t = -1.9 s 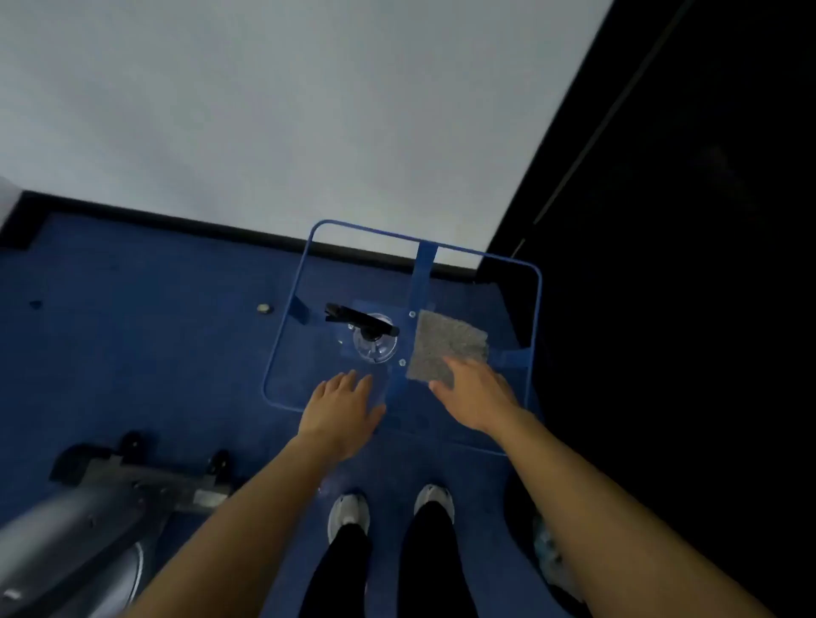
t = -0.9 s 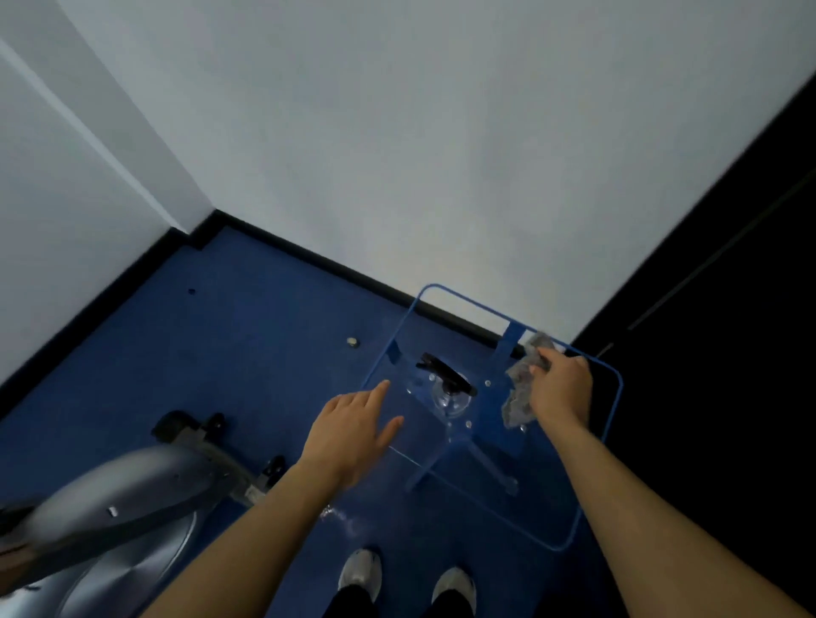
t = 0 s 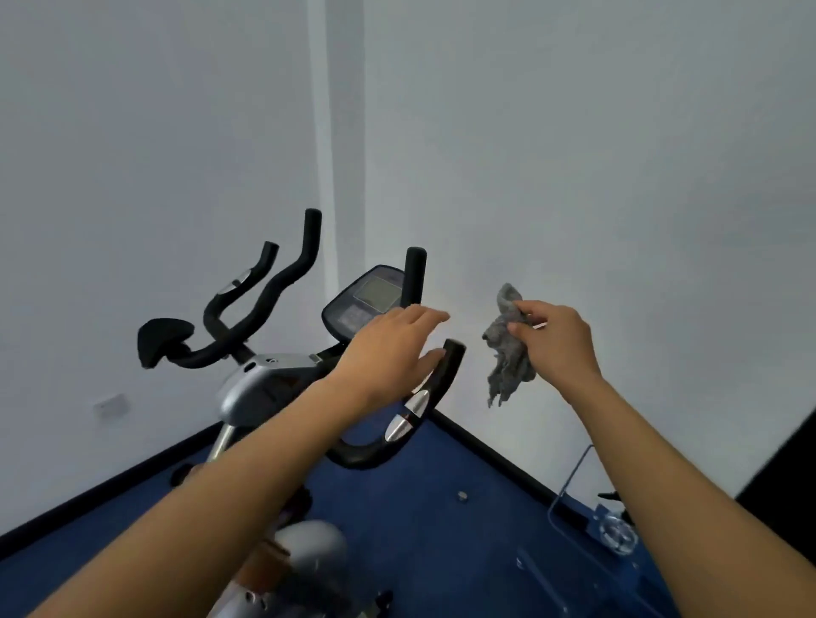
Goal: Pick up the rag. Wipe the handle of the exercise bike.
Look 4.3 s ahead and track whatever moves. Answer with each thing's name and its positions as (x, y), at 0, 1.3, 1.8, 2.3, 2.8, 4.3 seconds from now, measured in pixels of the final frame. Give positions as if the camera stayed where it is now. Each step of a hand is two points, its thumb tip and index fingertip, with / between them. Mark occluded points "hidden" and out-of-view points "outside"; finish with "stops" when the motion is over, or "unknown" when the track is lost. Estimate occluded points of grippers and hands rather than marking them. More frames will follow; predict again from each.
gray fluffy rag: (507, 347) (412, 294) (404, 290) (413, 301) (401, 322) (373, 357)
left hand: (443, 342)/(450, 304) (410, 252)/(420, 246) (412, 253)/(421, 244) (409, 260)/(416, 238) (409, 271)/(415, 241) (402, 312)/(406, 271)
right hand: (513, 322)/(509, 301) (417, 268)/(433, 255) (412, 265)/(416, 257) (414, 284)/(421, 270) (408, 311)/(407, 295) (379, 355)/(382, 332)

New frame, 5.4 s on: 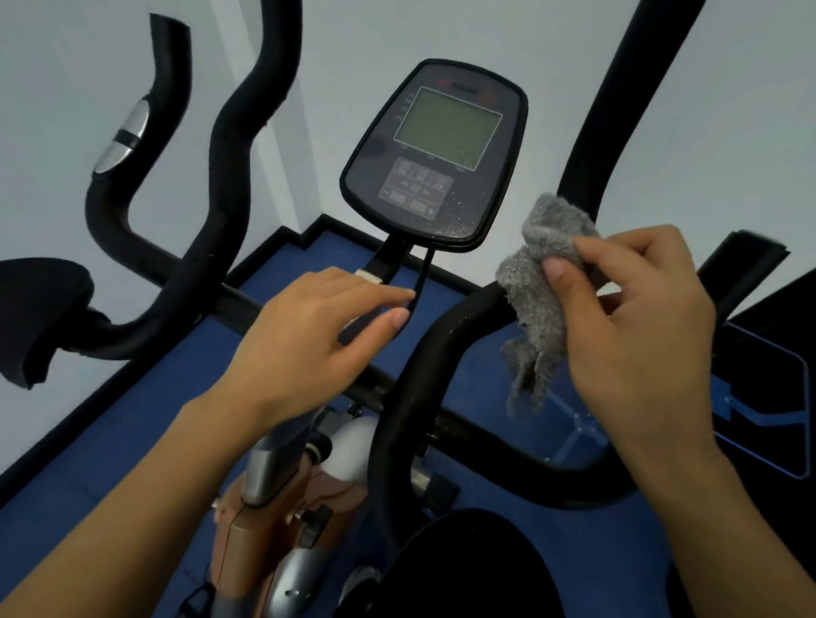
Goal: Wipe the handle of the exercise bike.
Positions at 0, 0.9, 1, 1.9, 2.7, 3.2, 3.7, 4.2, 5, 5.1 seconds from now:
gray fluffy rag: (538, 293) (505, 318) (477, 322) (440, 343) (387, 363) (438, 339) (404, 391) (393, 409) (368, 449) (351, 469)
left hand: (401, 307)/(414, 291) (371, 320)/(387, 325) (351, 330)/(373, 331) (306, 339)/(341, 331) (266, 331)/(316, 313) (269, 335)/(318, 315) (271, 334)/(320, 316) (284, 339)/(324, 320) (278, 335)/(316, 322) (279, 334)/(317, 320)
right hand: (552, 252)/(558, 226) (519, 276)/(519, 261) (490, 290)/(491, 269) (444, 322)/(451, 300) (369, 368)/(377, 352) (323, 431)/(327, 433) (393, 372)/(397, 339) (383, 431)/(378, 393) (365, 456)/(363, 430) (342, 490)/(346, 460)

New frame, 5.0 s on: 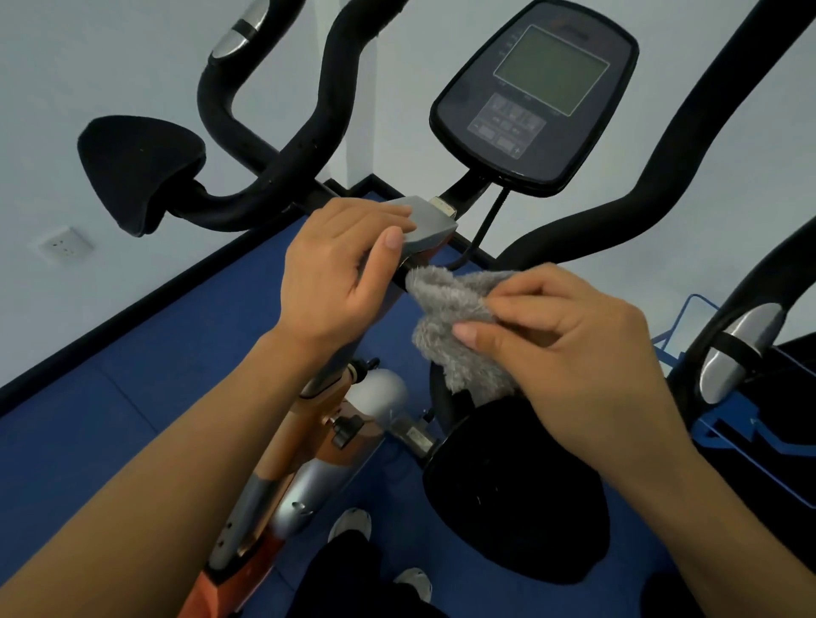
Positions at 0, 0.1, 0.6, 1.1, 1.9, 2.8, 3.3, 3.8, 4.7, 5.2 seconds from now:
gray fluffy rag: (454, 325) (434, 340) (693, 279) (523, 332) (526, 346) (678, 391) (615, 374) (677, 392) (683, 406) (787, 426)
left hand: (381, 215)/(404, 224) (383, 213)/(405, 222) (430, 213)/(440, 216) (475, 227)/(465, 245) (549, 225)/(551, 225) (557, 232)/(549, 215) (555, 226)/(547, 218) (550, 225)/(550, 221) (561, 236)/(549, 219) (592, 251)/(562, 203)
right hand: (452, 328)/(450, 309) (427, 353)/(428, 335) (773, 219)/(741, 216) (499, 358)/(520, 358) (516, 350)/(527, 328) (686, 412)/(716, 370) (632, 377)/(635, 361) (655, 403)/(710, 385) (688, 427)/(743, 403) outside

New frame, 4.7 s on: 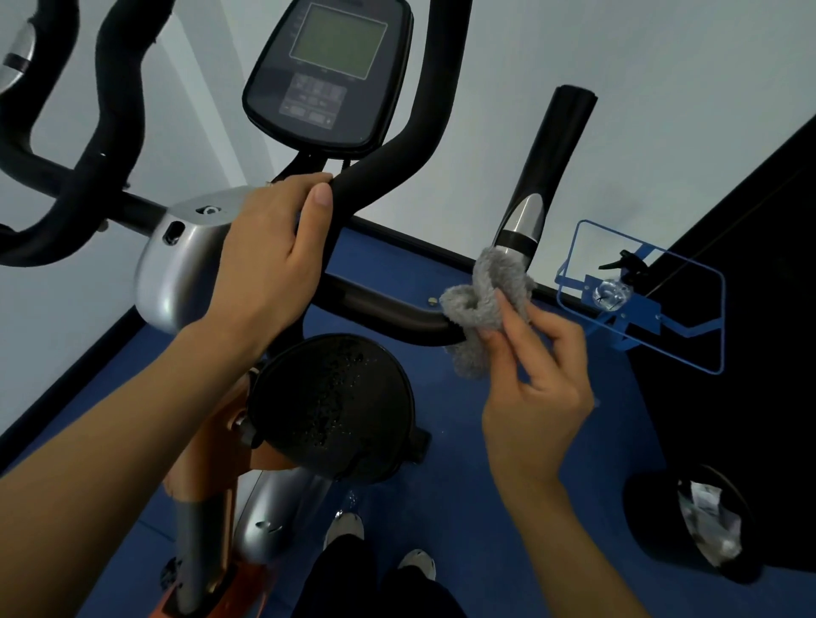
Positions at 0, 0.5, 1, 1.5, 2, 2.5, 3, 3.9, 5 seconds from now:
gray fluffy rag: (482, 301) (548, 289) (494, 213) (544, 137) (575, 80) (530, 88) (486, 251) (340, 409) (273, 440)
left hand: (314, 179)/(332, 171) (354, 187)/(339, 154) (391, 144)/(377, 144) (393, 146)/(383, 151) (387, 146)/(380, 148) (397, 148)/(380, 153) (357, 154)/(365, 161) (298, 200)/(329, 206) (296, 206)/(323, 194)
right hand: (490, 317)/(522, 283) (596, 254)/(591, 242) (496, 223)/(506, 197) (532, 155)/(551, 121) (587, 66)/(601, 43) (547, 67)/(540, 63) (502, 211)/(501, 184) (324, 434)/(335, 413) (261, 455)/(267, 425)

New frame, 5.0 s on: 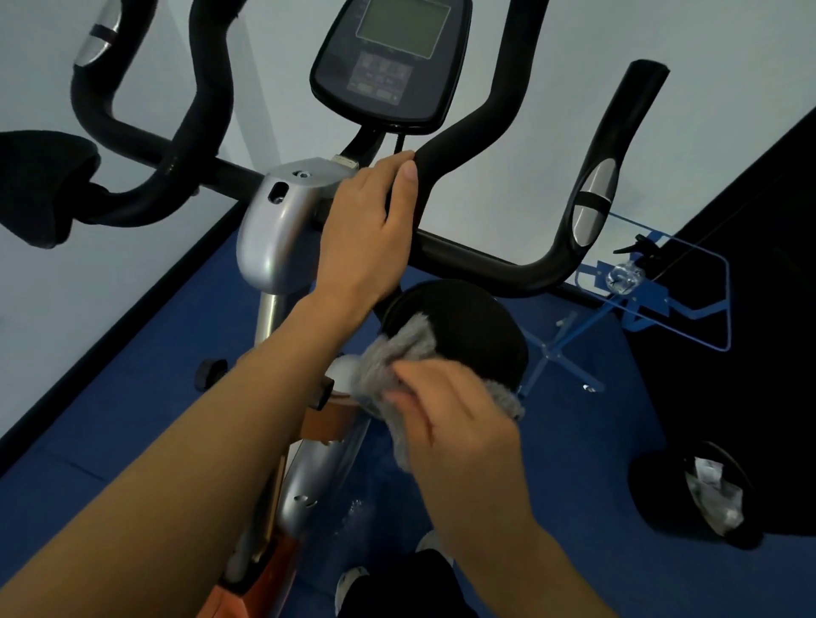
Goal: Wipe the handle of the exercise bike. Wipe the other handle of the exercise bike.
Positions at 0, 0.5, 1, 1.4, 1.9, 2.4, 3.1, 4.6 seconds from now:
gray fluffy rag: (398, 370) (338, 326) (125, 196) outside hidden hidden hidden outside
left hand: (407, 164)/(417, 158) (248, 139)/(244, 128) outside unknown
right hand: (391, 380)/(389, 357) (330, 281)/(322, 245) (14, 35)/(16, 54) unknown

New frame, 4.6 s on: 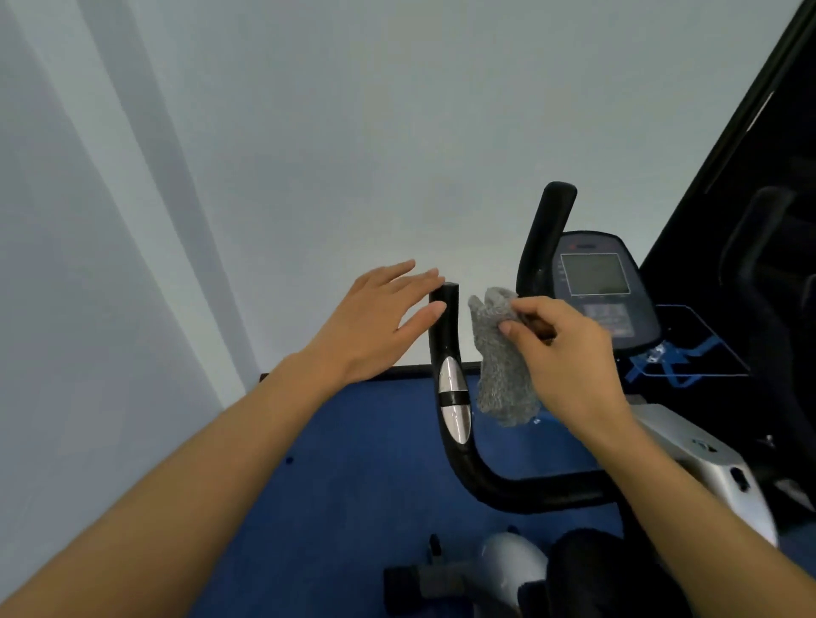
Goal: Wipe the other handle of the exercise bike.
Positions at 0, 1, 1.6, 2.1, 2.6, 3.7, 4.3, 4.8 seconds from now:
gray fluffy rag: (502, 359) (471, 366) (484, 375) (451, 393) (453, 404) (473, 480) (520, 453) (516, 469)
left hand: (439, 301)/(443, 268) (441, 295)/(439, 276) (445, 313)/(435, 276) (446, 316)/(434, 277) (449, 333)/(432, 277) (445, 363)/(434, 316) (459, 383)/(435, 330) (465, 387)/(437, 336)
right hand: (505, 320)/(503, 302) (463, 346)/(454, 325) (480, 346)/(469, 332) (453, 388)/(439, 376) (453, 403)/(438, 384) (487, 528)/(479, 521) (511, 442)/(492, 427) (513, 458)/(507, 463)

